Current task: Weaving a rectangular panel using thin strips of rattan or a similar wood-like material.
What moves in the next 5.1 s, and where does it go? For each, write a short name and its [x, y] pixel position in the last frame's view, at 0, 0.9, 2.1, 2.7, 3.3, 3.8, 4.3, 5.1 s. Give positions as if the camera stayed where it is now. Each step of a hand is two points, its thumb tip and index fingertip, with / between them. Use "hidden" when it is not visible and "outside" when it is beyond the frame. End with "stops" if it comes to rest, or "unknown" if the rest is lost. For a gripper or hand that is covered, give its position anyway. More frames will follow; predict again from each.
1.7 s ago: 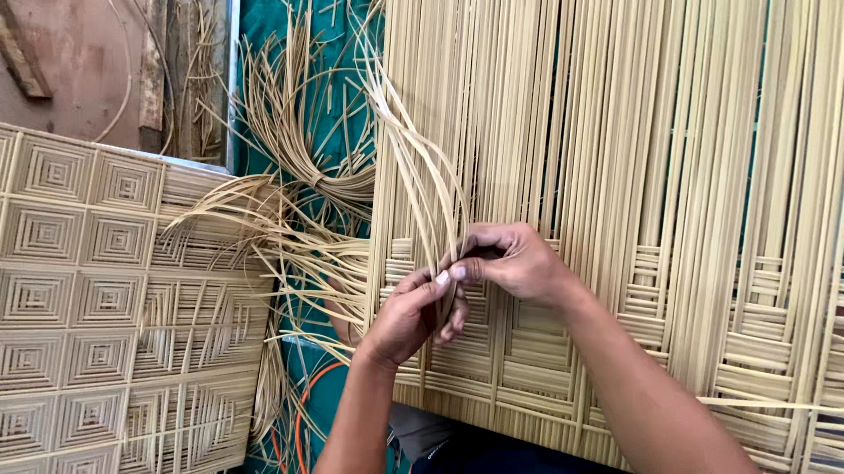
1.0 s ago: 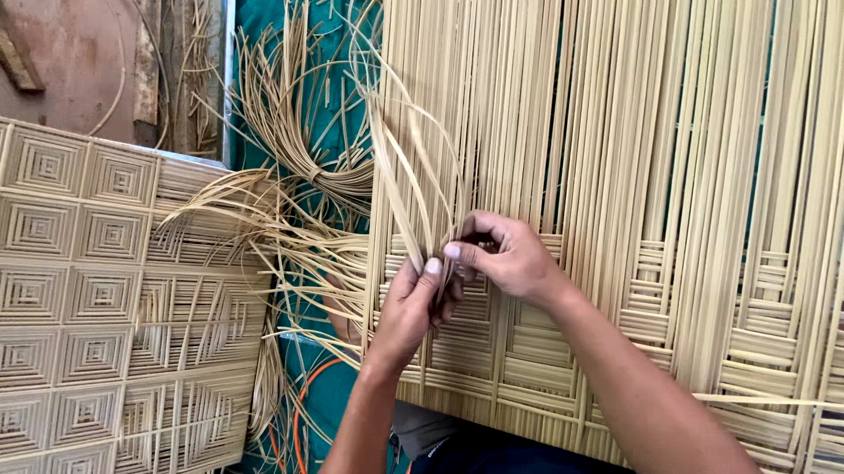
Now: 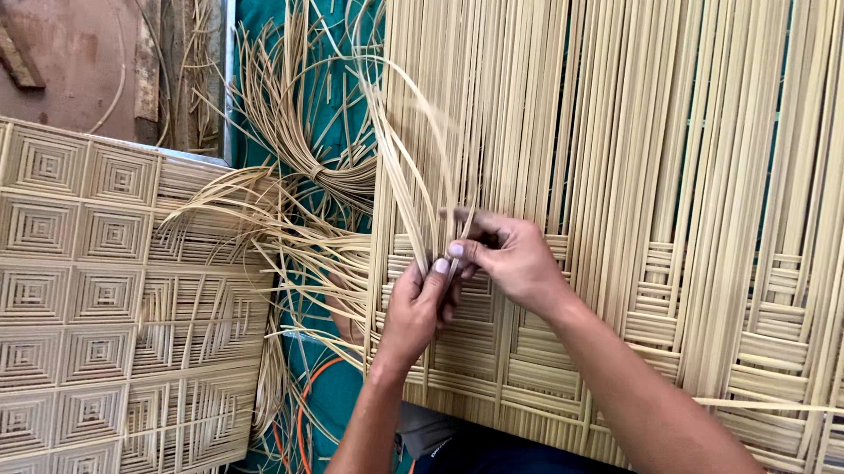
bunch of thin rattan strips: [422, 182] [431, 176] [448, 176] [444, 176] [448, 174] [452, 168] [448, 175] [433, 169]
left hand: [442, 261]/[458, 275] [445, 264]/[466, 280] [441, 265]/[445, 295] [445, 265]/[459, 270] [456, 271]/[470, 288] [358, 251]/[376, 253] [471, 283]/[453, 310] [446, 281]/[461, 278]
right hand: [448, 245]/[450, 214] [443, 247]/[450, 244] [446, 258]/[446, 250] [453, 244]/[457, 237] [451, 245]/[454, 239] [456, 241]/[456, 235] [452, 248]/[452, 238] [452, 246]/[455, 218]

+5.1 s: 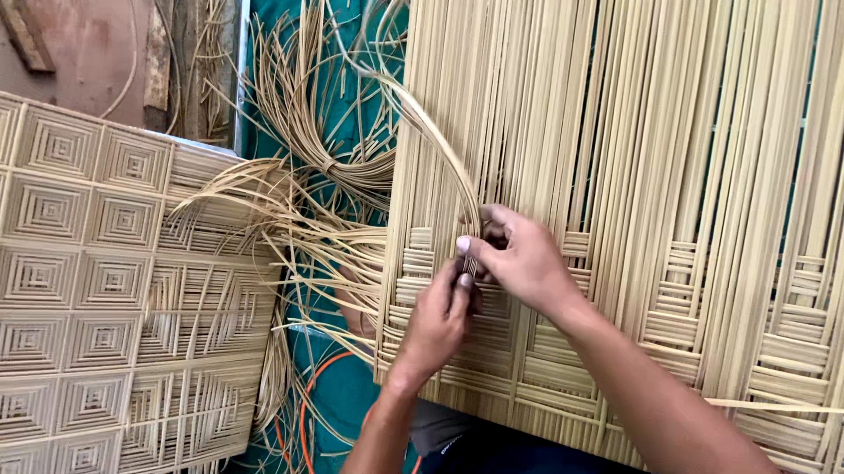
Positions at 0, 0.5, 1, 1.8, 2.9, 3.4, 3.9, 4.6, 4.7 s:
bunch of thin rattan strips: [455, 165] [394, 188] [346, 179] [339, 162] [351, 154] [367, 124] [389, 131] [381, 120] [383, 120]
left hand: [464, 277]/[479, 275] [444, 277]/[449, 269] [409, 254]/[412, 248] [357, 200]/[367, 196] [375, 199]/[383, 198] [388, 188]/[391, 186] [401, 179]/[409, 176] [398, 177]/[396, 161] [404, 175]/[404, 162]
right hand: [472, 242]/[475, 215] [421, 268]/[419, 249] [364, 221]/[356, 197] [418, 156]/[423, 155] [404, 140]/[423, 146] [420, 145]/[422, 145] [410, 148]/[422, 147] [404, 149]/[413, 152] [401, 151]/[410, 156]

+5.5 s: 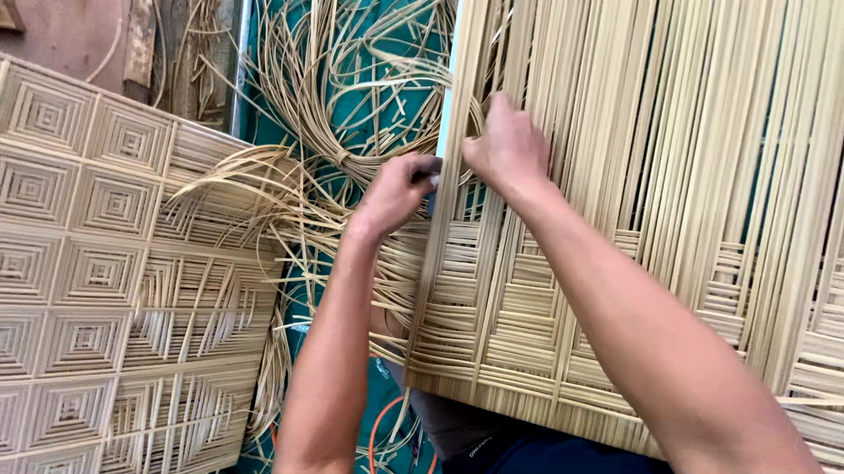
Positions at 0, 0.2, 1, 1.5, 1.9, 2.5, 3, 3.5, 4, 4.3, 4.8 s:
bunch of thin rattan strips: [429, 99] [500, 112] [515, 113] [499, 122] [495, 108] [488, 107] [498, 82] [499, 69] [592, 126] [629, 125] [605, 101]
left hand: [439, 183]/[449, 175] [428, 189]/[432, 176] [501, 189]/[504, 173] [478, 174]/[479, 164] [478, 169]/[481, 162] [481, 185]/[486, 192] [476, 196]/[494, 196] [474, 193]/[492, 204] [481, 200]/[491, 196] [514, 155]/[513, 150] outside
right hand: [468, 147]/[485, 124] [504, 137]/[505, 131] [502, 150]/[504, 143] [482, 158]/[498, 188] [483, 138]/[499, 171] [523, 125]/[533, 118] [544, 135]/[527, 134] [531, 155]/[540, 99] [585, 158]/[602, 143] [622, 158]/[630, 138] [612, 176]/[611, 160]

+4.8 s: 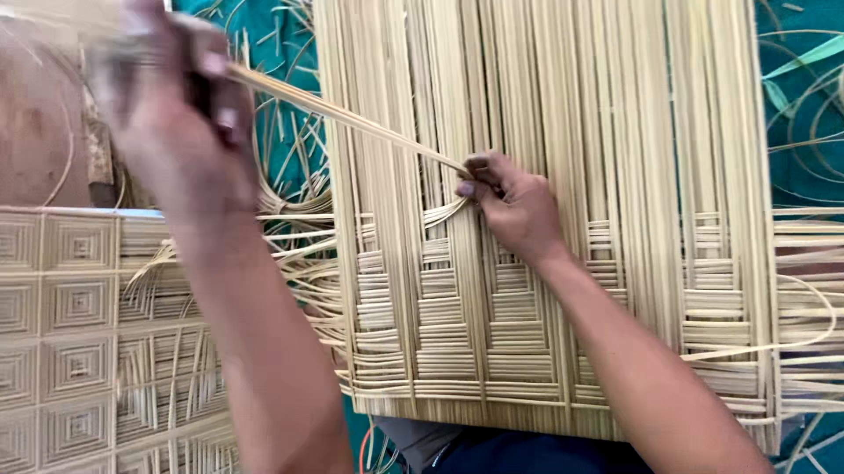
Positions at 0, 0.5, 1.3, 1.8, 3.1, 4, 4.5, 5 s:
bunch of thin rattan strips: [396, 138] [409, 113] [398, 150] [389, 156] [429, 118] [432, 112] [412, 140] [426, 147]
left hand: [146, 5]/[160, 39] [440, 215]/[440, 193] [419, 199]/[425, 196] [412, 201]/[417, 207] [446, 189]/[431, 177] [446, 200]/[449, 182] [426, 193]/[428, 187] [470, 199]/[431, 186]
right hand: [467, 185]/[460, 172] [414, 159]/[420, 144] [452, 194]/[443, 190] [434, 191]/[442, 180] [433, 169]/[426, 167] [481, 148]/[472, 128] [528, 192]/[520, 182] [516, 230]/[514, 230]

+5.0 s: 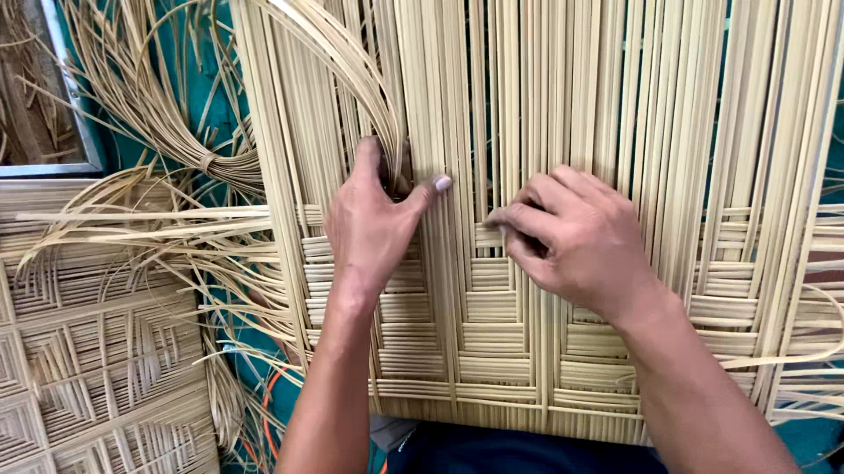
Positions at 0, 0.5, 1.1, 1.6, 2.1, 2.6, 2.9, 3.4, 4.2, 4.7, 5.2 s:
left hand: [444, 181]/[392, 158] [411, 168]/[389, 155] [394, 171]/[389, 173] [336, 185]/[340, 163] [359, 229]/[357, 213] [381, 223]/[385, 214] [378, 224]/[382, 217] [411, 225]/[422, 214] [426, 226]/[445, 207] [446, 204]/[472, 191] [440, 207]/[470, 189]
right hand: [502, 224]/[499, 223] [555, 214]/[558, 195] [495, 210]/[495, 197] [485, 200]/[498, 188] [497, 200]/[495, 186] [492, 183]/[500, 176] [491, 186]/[501, 185] [493, 187]/[502, 182] [537, 178]/[536, 162] [518, 215]/[497, 210] [495, 207]/[509, 201]

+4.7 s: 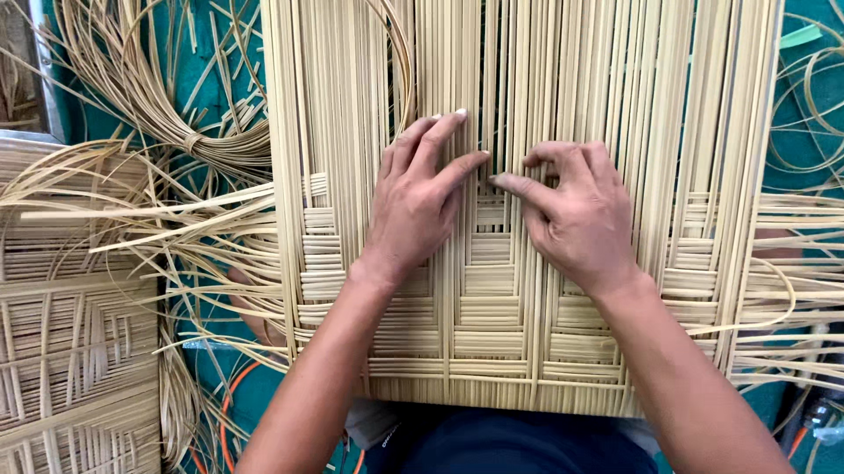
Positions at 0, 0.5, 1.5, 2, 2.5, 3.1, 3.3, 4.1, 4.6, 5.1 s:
left hand: [459, 171]/[485, 158] [451, 175]/[482, 159] [436, 304]/[447, 264] [440, 301]/[449, 265] [438, 298]/[449, 264] [435, 299]/[446, 264] [456, 299]/[440, 251] [417, 280]/[412, 239] [444, 351]/[419, 296] [476, 374]/[463, 325]
right hand: [525, 183]/[504, 181] [499, 182]/[512, 177] [552, 332]/[551, 289] [555, 348]/[561, 305] [555, 345]/[560, 304] [533, 379]/[538, 356] [532, 377]/[535, 353] [532, 370]/[536, 335] [518, 374]/[515, 343] [508, 376]/[509, 330]

